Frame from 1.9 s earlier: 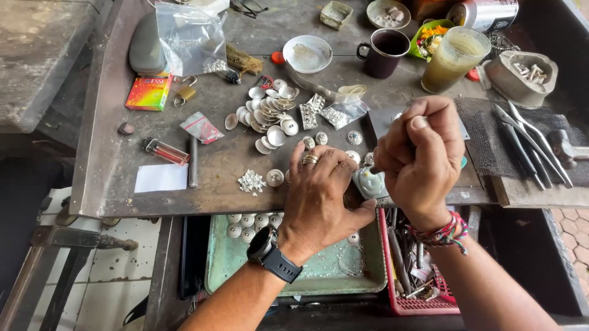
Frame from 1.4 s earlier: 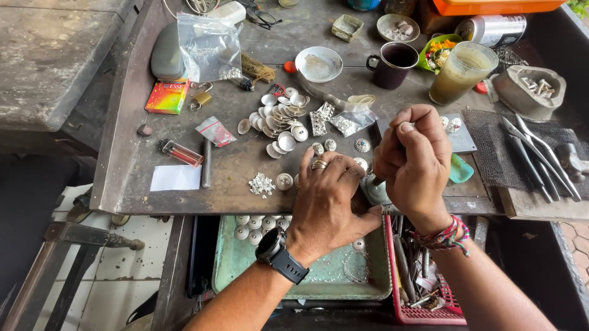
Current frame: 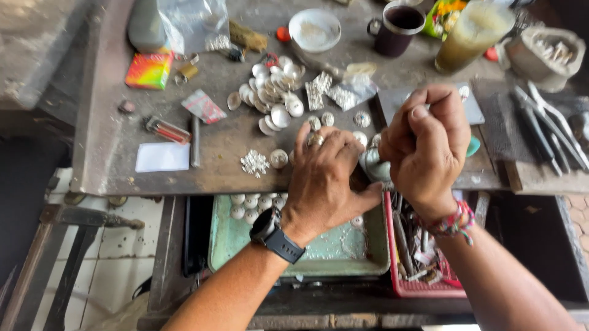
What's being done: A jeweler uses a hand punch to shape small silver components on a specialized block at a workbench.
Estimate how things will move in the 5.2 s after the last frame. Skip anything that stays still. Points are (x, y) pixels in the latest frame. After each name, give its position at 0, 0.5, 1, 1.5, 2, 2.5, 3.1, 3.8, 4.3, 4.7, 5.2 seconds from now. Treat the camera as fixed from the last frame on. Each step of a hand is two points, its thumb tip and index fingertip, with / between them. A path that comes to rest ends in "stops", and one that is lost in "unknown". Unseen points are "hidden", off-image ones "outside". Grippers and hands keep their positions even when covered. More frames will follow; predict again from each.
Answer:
right hand: (416, 110)/(414, 111) (418, 109)/(414, 108) (429, 110)/(426, 113) (422, 101)/(426, 111) (411, 108)/(407, 111) (414, 103)/(412, 111) (414, 100)/(412, 108) (420, 117)/(417, 118) (423, 96)/(419, 95) (430, 100)/(429, 99) (419, 96)/(421, 99)

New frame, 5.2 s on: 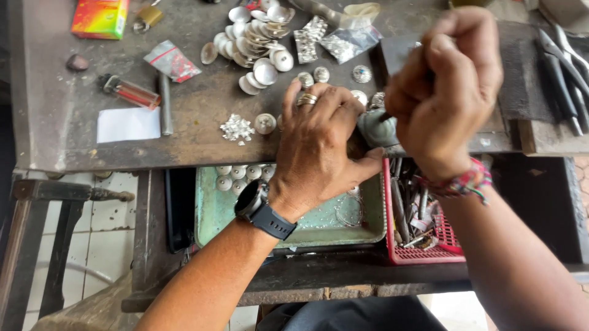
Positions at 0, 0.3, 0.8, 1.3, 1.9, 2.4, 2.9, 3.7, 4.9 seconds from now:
slim metal hand punch: (387, 116) (386, 118) (381, 130) (381, 116) (373, 128) (362, 136) (376, 121) (370, 137) (372, 125)
right hand: (439, 40)/(441, 45) (438, 42)/(437, 49) (424, 66)/(423, 71) (430, 63)/(425, 45) (433, 62)/(430, 69) (418, 77)/(415, 76) (429, 51)/(433, 63) (418, 80)/(422, 78) (420, 62)/(419, 63)

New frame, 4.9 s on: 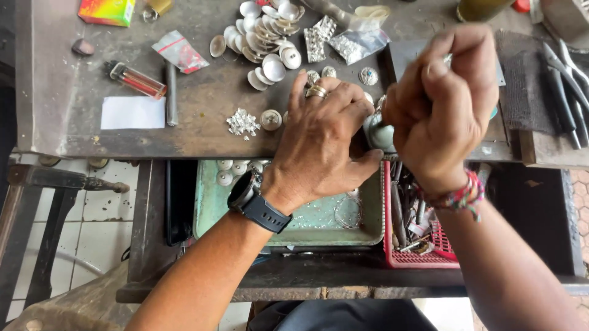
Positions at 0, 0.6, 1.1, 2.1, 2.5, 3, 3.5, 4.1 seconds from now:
slim metal hand punch: (383, 123) (383, 122) (388, 138) (390, 130) (385, 120) (383, 141) (383, 120) (392, 128)
left hand: (383, 152)/(371, 117) (381, 151)/(370, 118) (385, 158)/(367, 107) (387, 163)/(367, 107) (386, 160)/(368, 112) (374, 134)/(366, 107) (384, 156)/(367, 114) (385, 160)/(366, 107)
right hand: (436, 62)/(434, 63) (433, 59)/(435, 54) (441, 86)/(437, 85) (447, 71)/(442, 72) (442, 54)/(434, 53) (438, 114)/(430, 96) (438, 52)/(432, 52) (445, 68)/(445, 74)

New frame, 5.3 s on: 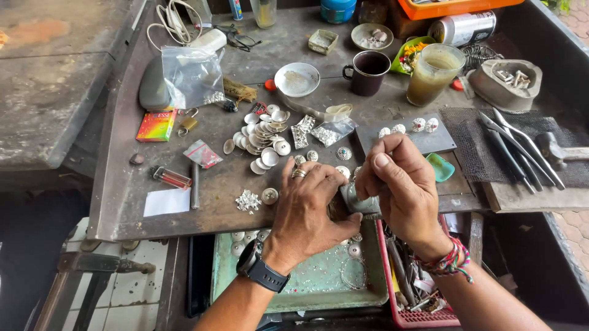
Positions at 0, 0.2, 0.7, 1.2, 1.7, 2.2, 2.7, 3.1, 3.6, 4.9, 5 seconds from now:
slim metal hand punch: (361, 195) (362, 195) (368, 201) (368, 205) (359, 198) stops
left hand: (361, 218)/(346, 188) (366, 217)/(349, 187) (365, 220)/(350, 189) (373, 222)/(351, 191) (368, 221)/(347, 189) stops
right hand: (379, 157)/(377, 164) (383, 153)/(366, 157) (385, 161)/(371, 158) (379, 161)/(366, 156) (372, 156)/(360, 151) (382, 158)/(372, 151) (379, 168)/(367, 163) stops

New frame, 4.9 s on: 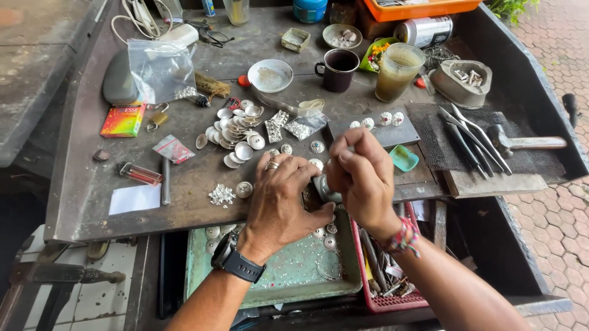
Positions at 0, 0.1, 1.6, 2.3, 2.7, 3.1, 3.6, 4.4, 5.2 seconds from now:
slim metal hand punch: (332, 190) (332, 186) (332, 187) (332, 184) (329, 180) (329, 185) (326, 184) (317, 191) (327, 190)
right hand: (342, 154)/(333, 150) (344, 148)/(335, 147) (342, 153)/(330, 152) (342, 147)/(331, 144) (338, 138)/(329, 136) (339, 147)/(327, 147) (340, 142)/(331, 139) (336, 153)/(330, 156) (347, 149)/(343, 152)

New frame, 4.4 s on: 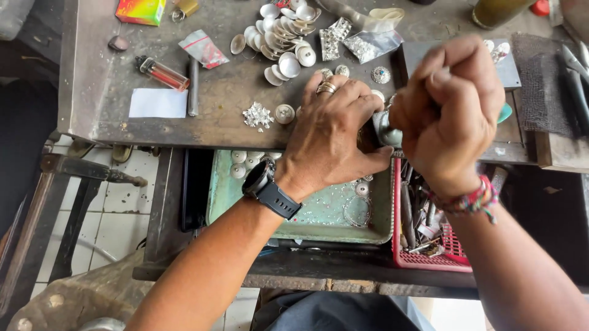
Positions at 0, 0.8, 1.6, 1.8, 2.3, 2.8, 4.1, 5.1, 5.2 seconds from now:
slim metal hand punch: (392, 127) (406, 128) (391, 117) (400, 128) (390, 119) (393, 133) (399, 131) (398, 133) (401, 119)
left hand: (396, 150)/(379, 107) (394, 153)/(382, 107) (394, 149)/(377, 111) (396, 156)/(377, 110) (388, 149)/(379, 115) (360, 106)/(377, 103) (395, 151)/(377, 109) stops
right hand: (438, 76)/(428, 80) (453, 74)/(446, 78) (436, 57)/(427, 61) (451, 76)/(444, 74) (430, 61)/(421, 65) (447, 80)/(438, 80) (442, 80)/(434, 85) (447, 83)/(437, 87) (451, 63)/(456, 73)

